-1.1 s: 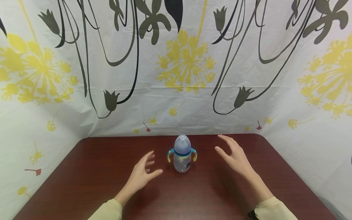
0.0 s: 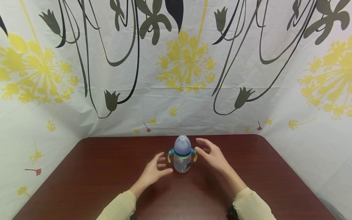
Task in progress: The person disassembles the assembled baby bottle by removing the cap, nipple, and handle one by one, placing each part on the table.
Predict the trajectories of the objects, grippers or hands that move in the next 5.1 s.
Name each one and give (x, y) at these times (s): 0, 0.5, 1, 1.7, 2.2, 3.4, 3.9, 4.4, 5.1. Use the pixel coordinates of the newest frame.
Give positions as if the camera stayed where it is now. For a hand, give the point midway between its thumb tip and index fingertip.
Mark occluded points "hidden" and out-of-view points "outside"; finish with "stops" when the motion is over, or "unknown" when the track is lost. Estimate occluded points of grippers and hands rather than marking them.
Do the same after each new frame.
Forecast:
clear baby bottle with teal and yellow handles: (183, 163) (183, 163) (183, 163) (182, 163) (182, 163) (184, 161) (181, 161) (177, 162) (175, 164)
translucent dome bottle cap: (183, 144) (183, 144) (183, 144) (182, 145) (183, 145) (188, 141) (192, 141) (198, 147) (201, 153)
bottle nipple with blue screw ring: (183, 151) (183, 151) (183, 151) (182, 151) (183, 151) (187, 148) (188, 148) (190, 151) (192, 156)
left hand: (171, 161) (173, 161) (176, 161) (179, 161) (180, 162) (181, 161) (180, 160) (176, 164) (173, 167)
right hand: (199, 144) (194, 146) (192, 148) (190, 149) (188, 149) (192, 148) (194, 149) (198, 152) (201, 155)

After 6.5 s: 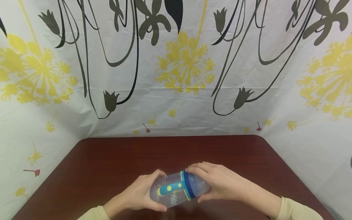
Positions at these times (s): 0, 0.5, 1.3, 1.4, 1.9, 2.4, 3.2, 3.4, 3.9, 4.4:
clear baby bottle with teal and yellow handles: (169, 189) (169, 192) (166, 198) (167, 197) (167, 188) (163, 188) (158, 180) stops
translucent dome bottle cap: (199, 184) (199, 187) (200, 193) (200, 192) (197, 183) (206, 182) (212, 167) (212, 165) (216, 161) (219, 157)
bottle nipple with blue screw ring: (190, 185) (190, 188) (191, 193) (191, 192) (188, 184) (186, 183) (181, 173) stops
left hand: (170, 192) (172, 196) (169, 198) (169, 197) (171, 191) (164, 190) (161, 182) (161, 182) unknown
right hand: (194, 186) (195, 190) (195, 194) (195, 193) (193, 185) (201, 182) (208, 171) (209, 170) (215, 166) (218, 162)

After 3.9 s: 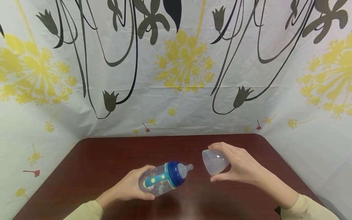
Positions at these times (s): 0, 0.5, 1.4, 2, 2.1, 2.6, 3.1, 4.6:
translucent dome bottle cap: (215, 161) (218, 156) (221, 149) (224, 145) stops
right hand: (214, 165) (217, 161) (221, 153) (225, 149) (224, 149) (225, 148) (225, 147) (224, 144)

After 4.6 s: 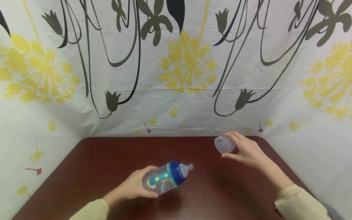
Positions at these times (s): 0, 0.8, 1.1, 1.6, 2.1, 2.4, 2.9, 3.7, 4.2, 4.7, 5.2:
translucent dome bottle cap: (225, 144) (221, 146) (220, 146) (219, 148) (218, 151) (219, 152) (219, 154) (220, 156) (219, 158) (219, 160) (220, 161)
right hand: (225, 146) (222, 147) (221, 148) (220, 149) (218, 153) (219, 154) (219, 155) (220, 157) (219, 158) (219, 160) (220, 162)

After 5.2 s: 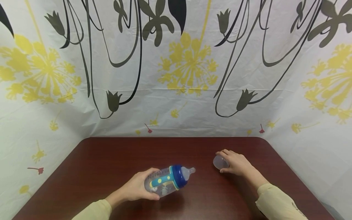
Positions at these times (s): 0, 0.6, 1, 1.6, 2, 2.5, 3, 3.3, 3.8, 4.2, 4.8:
right hand: (221, 163) (222, 165) (222, 165) (222, 164) (221, 157) (213, 151) (195, 164) (187, 172) (184, 174) (184, 174) (186, 177)

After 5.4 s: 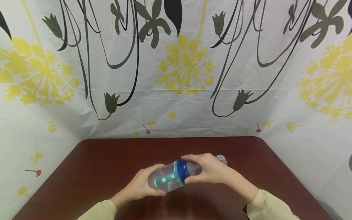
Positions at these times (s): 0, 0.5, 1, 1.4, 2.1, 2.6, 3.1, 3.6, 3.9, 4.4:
bottle nipple with blue screw ring: (186, 170) (187, 172) (188, 171) (189, 169) (189, 172) (191, 168) (191, 168) (190, 169) (191, 168) (193, 168)
right hand: (186, 170) (187, 173) (189, 172) (190, 168) (190, 172) (193, 166) (192, 168) (192, 171) (193, 169) (193, 168)

